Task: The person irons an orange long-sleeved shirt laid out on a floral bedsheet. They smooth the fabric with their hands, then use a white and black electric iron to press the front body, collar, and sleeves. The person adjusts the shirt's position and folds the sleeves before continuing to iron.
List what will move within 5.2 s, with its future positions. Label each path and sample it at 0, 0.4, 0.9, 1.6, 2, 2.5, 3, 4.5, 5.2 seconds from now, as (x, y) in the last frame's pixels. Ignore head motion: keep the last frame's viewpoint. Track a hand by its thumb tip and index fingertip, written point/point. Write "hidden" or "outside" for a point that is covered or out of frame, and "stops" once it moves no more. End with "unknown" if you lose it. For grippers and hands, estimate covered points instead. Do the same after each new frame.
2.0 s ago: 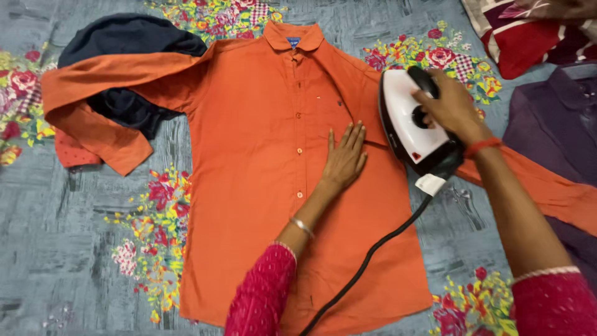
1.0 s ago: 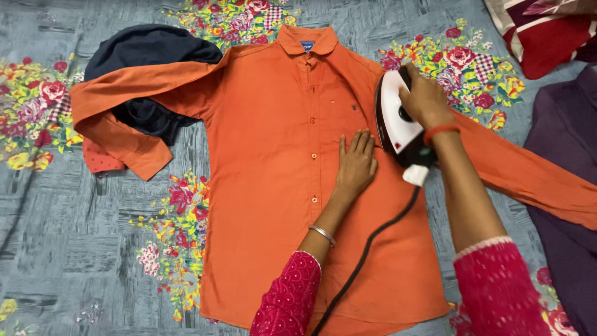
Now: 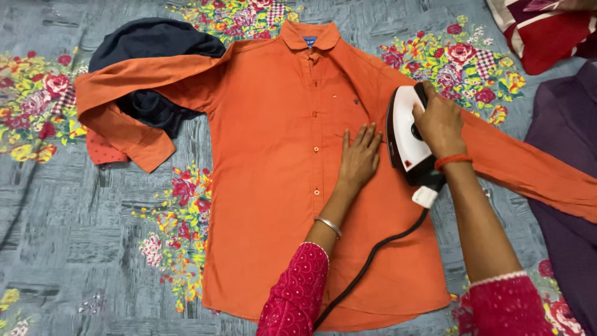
white and black electric iron: (416, 133) (430, 135) (446, 142) (469, 157) (475, 144) (486, 144) (505, 148) (560, 195) (558, 170)
left hand: (375, 152)/(379, 129) (375, 155)/(386, 133) (390, 152)/(391, 132) (404, 163)/(407, 140) (404, 162)/(408, 139) (402, 168)/(416, 149) (440, 165)/(437, 139) (483, 189)/(496, 166) (479, 187)/(492, 160)
right hand: (416, 106)/(429, 80) (427, 110)/(438, 85) (445, 111)/(458, 85) (473, 132)/(490, 105) (480, 120)/(503, 92) (495, 120)/(522, 95) (517, 123)/(548, 97) (575, 165)/outside (574, 143)/outside

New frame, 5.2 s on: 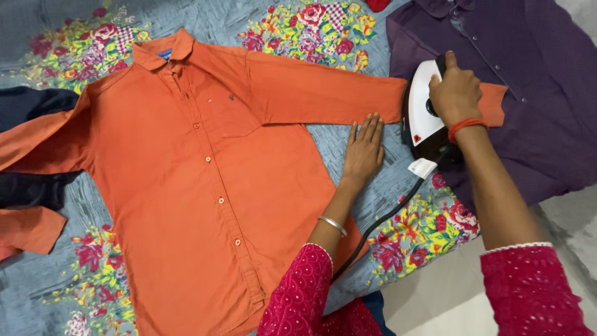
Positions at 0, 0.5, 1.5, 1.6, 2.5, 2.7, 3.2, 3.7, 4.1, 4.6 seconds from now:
white and black electric iron: (432, 108) (443, 112) (538, 146) (536, 142) (507, 132) (507, 150) (506, 153) (505, 132) (504, 144) (500, 142)
left hand: (380, 147)/(379, 119) (381, 149)/(387, 122) (407, 141)/(405, 112) (423, 141)/(425, 111) (438, 145)/(440, 118) stops
right hand: (432, 80)/(452, 53) (445, 85)/(465, 57) (554, 114)/(586, 86) (550, 109)/(582, 80) (517, 102)/(538, 77) (512, 119)/(533, 90) (509, 121)/(530, 90) (510, 104)/(530, 74) (509, 116)/(527, 85) (501, 113)/(515, 82)

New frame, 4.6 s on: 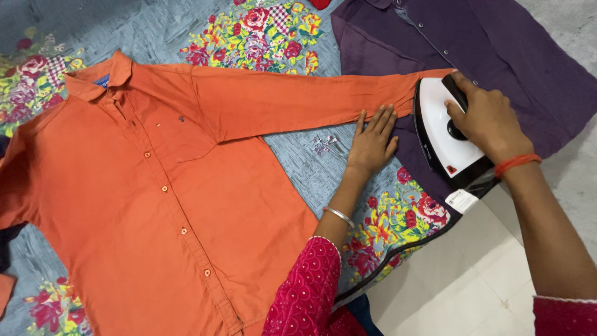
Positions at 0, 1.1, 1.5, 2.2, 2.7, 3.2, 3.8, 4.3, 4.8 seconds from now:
white and black electric iron: (452, 131) (479, 143) (418, 116) (405, 113) (406, 141) (393, 108) (385, 104) (390, 137) (342, 121)
left hand: (396, 139)/(394, 112) (387, 138)/(386, 110) (333, 138)/(327, 112) (332, 140)/(326, 114) (319, 138)/(309, 115) (316, 146)/(306, 123) (315, 141)/(305, 126) (299, 144)/(287, 123) (318, 169)/(306, 145)
right hand: (448, 103)/(457, 71) (468, 112)/(480, 81) (420, 85)/(433, 56) (400, 85)/(413, 54) (399, 117)/(407, 79) (390, 81)/(406, 52) (384, 78)/(401, 48) (380, 116)/(391, 80) (332, 100)/(336, 66)

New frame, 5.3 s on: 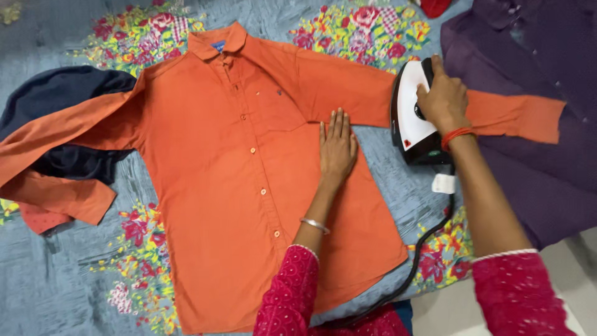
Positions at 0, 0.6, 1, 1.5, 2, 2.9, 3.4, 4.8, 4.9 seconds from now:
white and black electric iron: (420, 111) (412, 115) (404, 109) (399, 122) (391, 105) (368, 96) (364, 113) (333, 81) (333, 82)
left hand: (352, 136)/(343, 114) (349, 133)/(335, 112) (348, 131)/(333, 108) (319, 125)/(311, 105) (316, 124)/(308, 106) (317, 124)/(310, 107) stops
right hand: (419, 88)/(438, 55) (411, 89)/(425, 56) (402, 86)/(415, 51) (395, 100)/(404, 69) (381, 84)/(387, 51) (359, 77)/(361, 46) (354, 92)/(357, 62) (321, 58)/(323, 29) (322, 58)/(324, 29)

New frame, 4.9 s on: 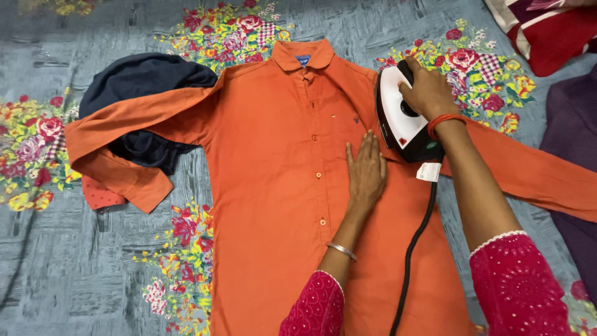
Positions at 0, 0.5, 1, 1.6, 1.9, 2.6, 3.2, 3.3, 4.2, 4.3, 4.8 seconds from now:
white and black electric iron: (406, 111) (417, 149) (408, 108) (423, 142) (420, 114) (446, 137) (479, 163) (480, 161) (526, 183) (526, 178) (546, 166)
left hand: (381, 155)/(374, 136) (382, 157)/(375, 135) (383, 157)/(379, 133) (392, 157)/(387, 138) (388, 155)/(383, 140) (398, 172)/(396, 146) (404, 160)/(399, 139) (419, 164)/(416, 140) (440, 171)/(438, 145) (450, 175)/(449, 149) (460, 179)/(462, 152)
right hand: (400, 85)/(410, 55) (414, 129)/(428, 92) (408, 86)/(418, 55) (424, 121)/(432, 86) (424, 87)/(431, 58) (453, 114)/(462, 80) (485, 140)/(503, 104) (488, 142)/(509, 106) (533, 160)/(557, 122) (534, 156)/(557, 118) (557, 146)/(585, 107)

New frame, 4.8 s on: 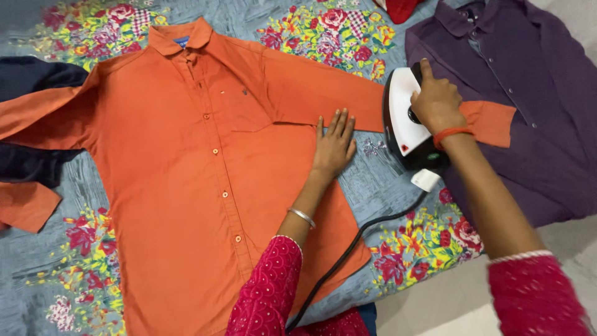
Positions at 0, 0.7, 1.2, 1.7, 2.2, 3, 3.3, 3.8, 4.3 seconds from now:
white and black electric iron: (412, 116) (440, 119) (472, 164) (433, 121) (369, 112) (126, 217) (58, 267) (54, 268) (46, 261)
left hand: (354, 142)/(351, 117) (390, 150)/(391, 125) (390, 147)/(388, 140) (424, 259)/(420, 216) (368, 200)/(366, 215) (133, 266)/(112, 273) (80, 312)/(59, 328) (107, 329)/(51, 325) (276, 236)/(262, 204)
right hand: (415, 97)/(427, 61) (450, 100)/(466, 68) (471, 139)/(488, 106) (465, 106)/(494, 87) (408, 93)/(412, 84) (188, 180)/(189, 173) (122, 226)/(129, 209) (131, 228)/(130, 211) (265, 207)/(260, 192)

